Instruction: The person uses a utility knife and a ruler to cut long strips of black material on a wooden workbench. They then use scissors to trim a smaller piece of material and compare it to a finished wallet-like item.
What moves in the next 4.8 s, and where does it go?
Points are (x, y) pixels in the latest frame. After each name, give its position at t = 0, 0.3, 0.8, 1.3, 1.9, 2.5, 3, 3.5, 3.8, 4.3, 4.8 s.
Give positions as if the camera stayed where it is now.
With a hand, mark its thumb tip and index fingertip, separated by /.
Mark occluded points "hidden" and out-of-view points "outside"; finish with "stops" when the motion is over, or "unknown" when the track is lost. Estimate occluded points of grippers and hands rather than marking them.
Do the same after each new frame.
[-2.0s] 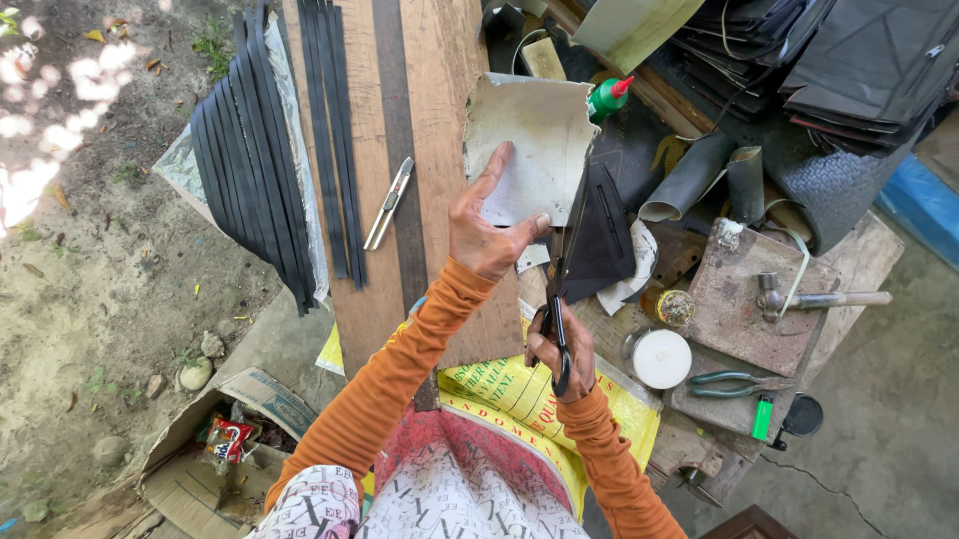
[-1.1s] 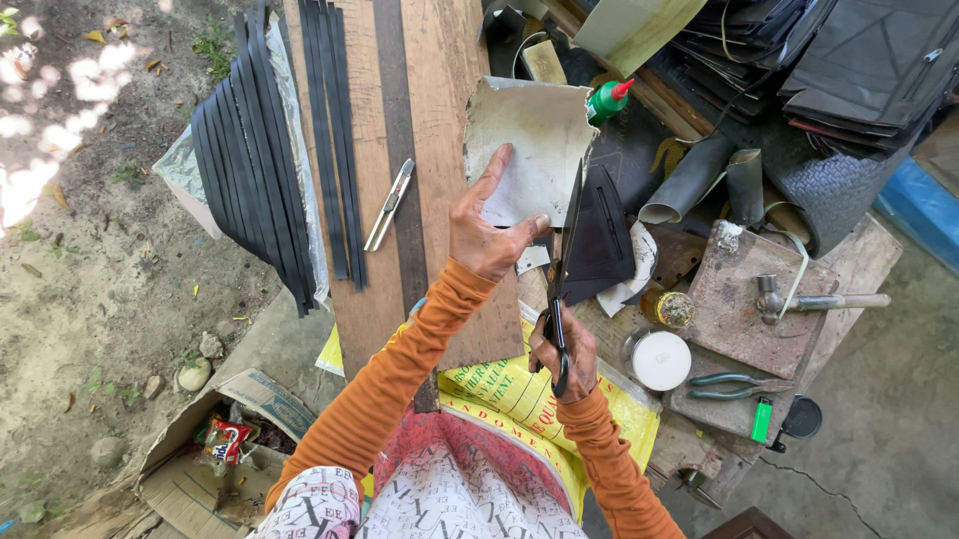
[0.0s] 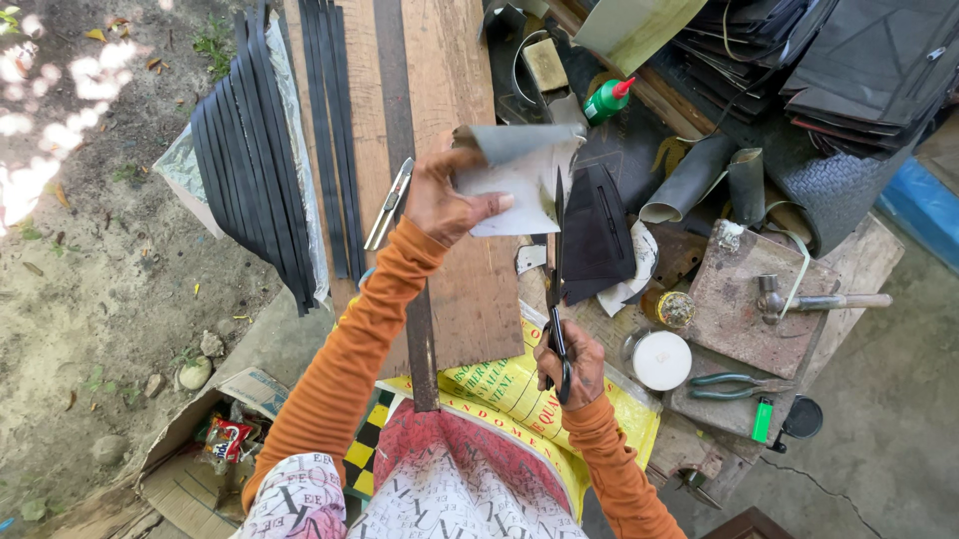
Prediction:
small grey-white piece of material: (517, 180) (521, 150) (530, 166) (529, 167) (525, 171) (519, 169) stops
left hand: (509, 201)/(499, 146) (510, 203)/(498, 110) (520, 222)/(509, 128) (519, 225)/(508, 130) (518, 222)/(505, 133) (512, 218)/(498, 129) (510, 220)/(496, 129) (511, 219)/(497, 130) (514, 222)/(498, 131) (520, 228)/(499, 136) (519, 229)/(497, 138)

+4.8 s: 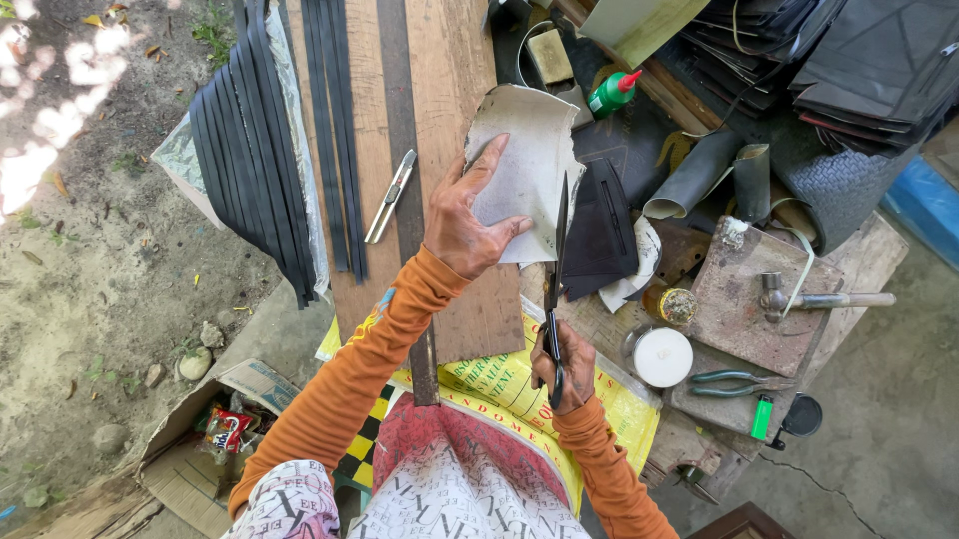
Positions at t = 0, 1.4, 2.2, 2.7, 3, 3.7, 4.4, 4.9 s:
small grey-white piece of material: (523, 172) (520, 206) stops
left hand: (525, 227)/(504, 134) (514, 232)/(493, 146) (513, 236)/(510, 160) (520, 243)/(516, 156) (520, 239)/(511, 155) stops

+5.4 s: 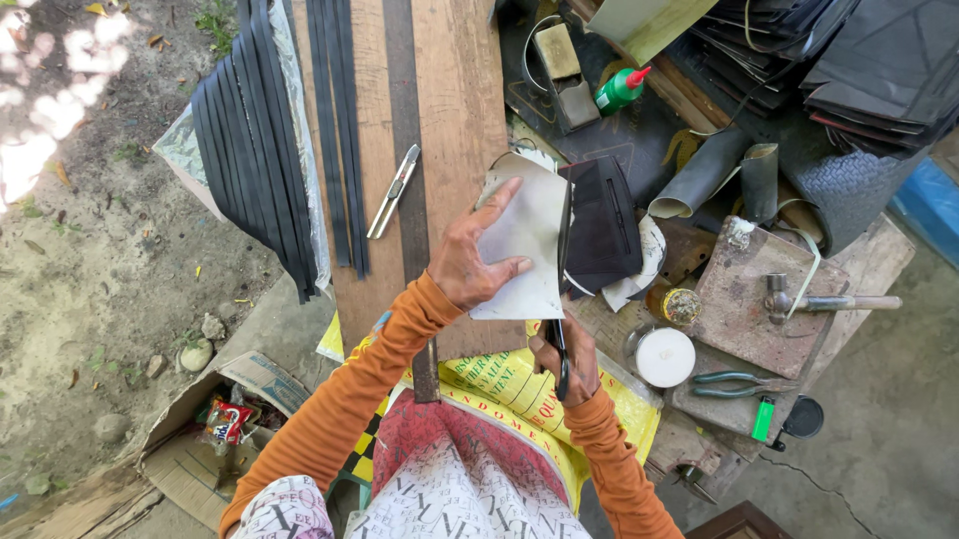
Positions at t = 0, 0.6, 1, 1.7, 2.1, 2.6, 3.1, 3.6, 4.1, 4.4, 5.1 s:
large black-handled scissors: (562, 287) (563, 285) (563, 286) (562, 285) (558, 285) (557, 285) (555, 286) (554, 286) (564, 282) (570, 270) (638, 210)
small grey-white piece of material: (523, 238) (522, 236) (522, 235) (520, 234) (518, 232) (518, 227) (516, 226) (512, 229) (520, 248) (509, 253) (549, 210)
left hand: (525, 265)/(516, 179) (527, 265)/(505, 175) (527, 264)/(507, 175) (526, 264)/(503, 177) (520, 254)/(502, 172) (516, 248)/(502, 165) (516, 250)/(501, 167) (515, 250)/(498, 169) (527, 271)/(508, 190) (521, 279)/(509, 201) (484, 302)/(498, 277)
right hand: (537, 343)/(538, 332) (546, 347)/(541, 336) (546, 346)/(541, 339) (547, 349)/(540, 340) (537, 351)/(537, 340) (538, 353)/(539, 347) (543, 358)/(539, 352) (537, 353)/(540, 354) (545, 342)/(541, 331) (549, 319)/(548, 328) (593, 248)/(593, 251)

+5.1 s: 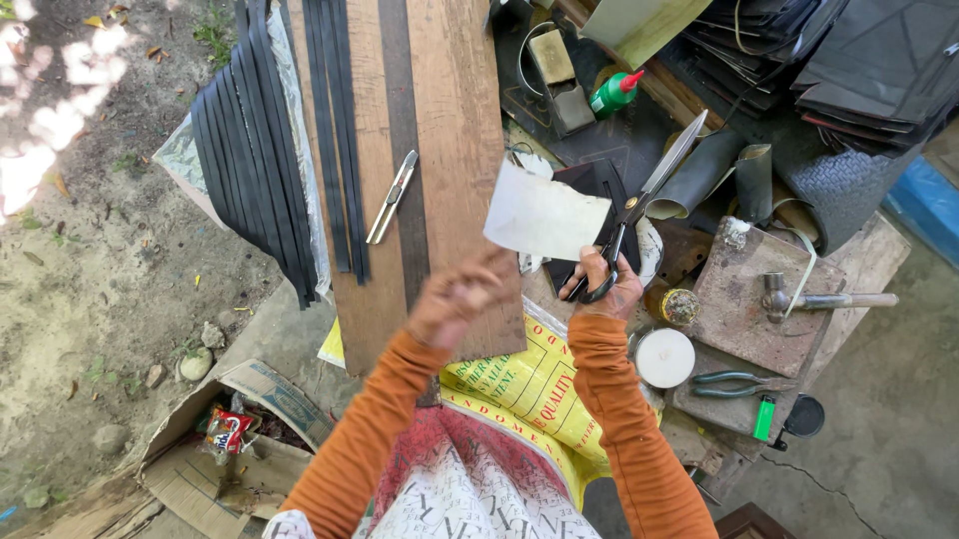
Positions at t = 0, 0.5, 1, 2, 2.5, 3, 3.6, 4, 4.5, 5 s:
large black-handled scissors: (631, 213) (607, 182) (590, 186) (539, 267) stops
small grey-white piece of material: (544, 214) (525, 204) (500, 193) (500, 169) (501, 170) (501, 171) (502, 175) (501, 175) (511, 182) (508, 183)
left hand: (481, 305)/(494, 281) (539, 246)/(522, 206) (528, 239)/(508, 194) (523, 207)/(493, 166) (523, 208)/(494, 167) (522, 208)/(494, 170) (523, 210)/(495, 173) (522, 211)/(495, 173) (536, 215)/(521, 199) (532, 210)/(508, 183)
right hand: (587, 251)/(587, 253) (577, 231)/(578, 240) (566, 227)/(567, 239) (521, 328)/(524, 316) (524, 325)/(524, 316) (525, 327)/(525, 320) (521, 323)/(527, 328) (519, 323)/(527, 329) (519, 318)/(525, 311) (521, 317)/(527, 319)

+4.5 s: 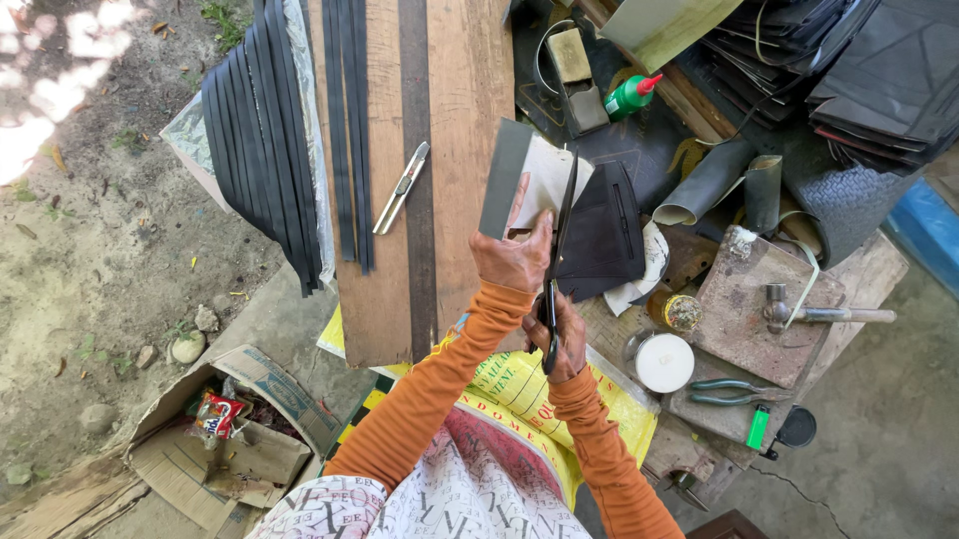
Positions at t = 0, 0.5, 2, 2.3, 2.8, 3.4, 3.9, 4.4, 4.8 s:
small grey-white piece of material: (530, 180) (529, 180) (533, 188) (531, 188) (533, 192) (539, 209) (536, 209) (534, 209) (528, 206)
left hand: (554, 215)/(539, 197) (552, 210)/(529, 180) (556, 220)/(533, 190) (548, 224)/(525, 187) (553, 231)/(529, 186) (561, 243)/(544, 218) (556, 243)/(535, 204) (551, 246)/(528, 205) (551, 233)/(528, 203)
right hand: (528, 318)/(533, 311) (530, 317)/(535, 319) (534, 326)/(536, 330) (532, 326)/(536, 330) (539, 318)/(542, 318) (546, 318)/(543, 308) (547, 323)/(545, 318) (544, 321)/(544, 322) (540, 317)/(541, 319)

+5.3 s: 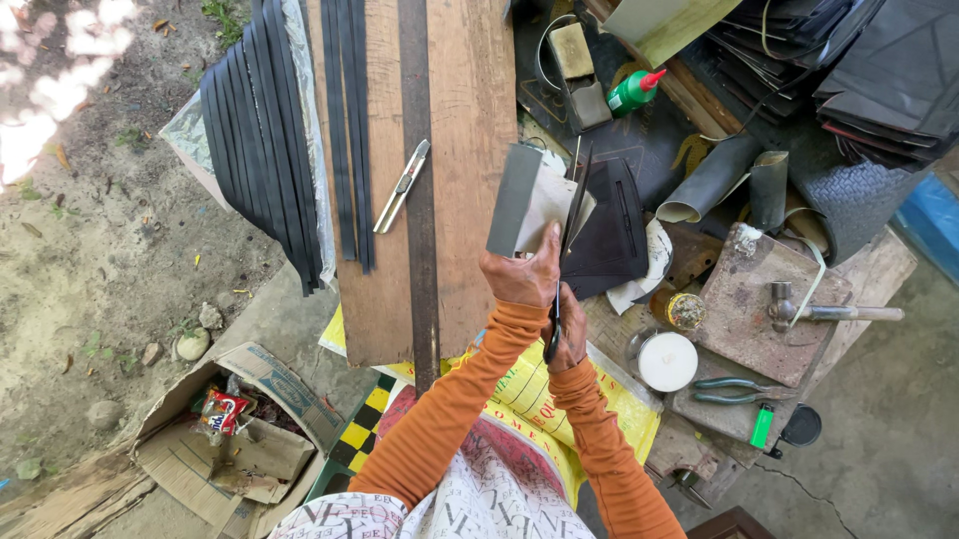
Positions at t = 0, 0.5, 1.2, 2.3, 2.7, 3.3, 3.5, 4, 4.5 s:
large black-handled scissors: (565, 255) (565, 252) (565, 253) (561, 255) (561, 255) (558, 258) (556, 260) (602, 244) (609, 212)
small grey-white piece of material: (532, 201) (532, 200) (535, 202) (532, 204) (533, 204) (530, 204) (530, 203) (532, 200) (548, 233)
left hand: (559, 225)/(545, 225) (557, 222)/(545, 230) (557, 225)/(546, 227) (552, 225)/(536, 225) (552, 224)/(537, 225) (554, 226)/(540, 233) (552, 233)/(542, 231) (540, 260)/(529, 178) (545, 284)/(556, 212)
right hand: (543, 316)/(540, 284) (544, 325)/(538, 289) (543, 322)/(538, 287) (539, 321)/(533, 295) (539, 322)/(530, 303) (533, 317)/(528, 313) (535, 322)/(529, 317) (585, 284)/(572, 288) (593, 261)/(592, 279)

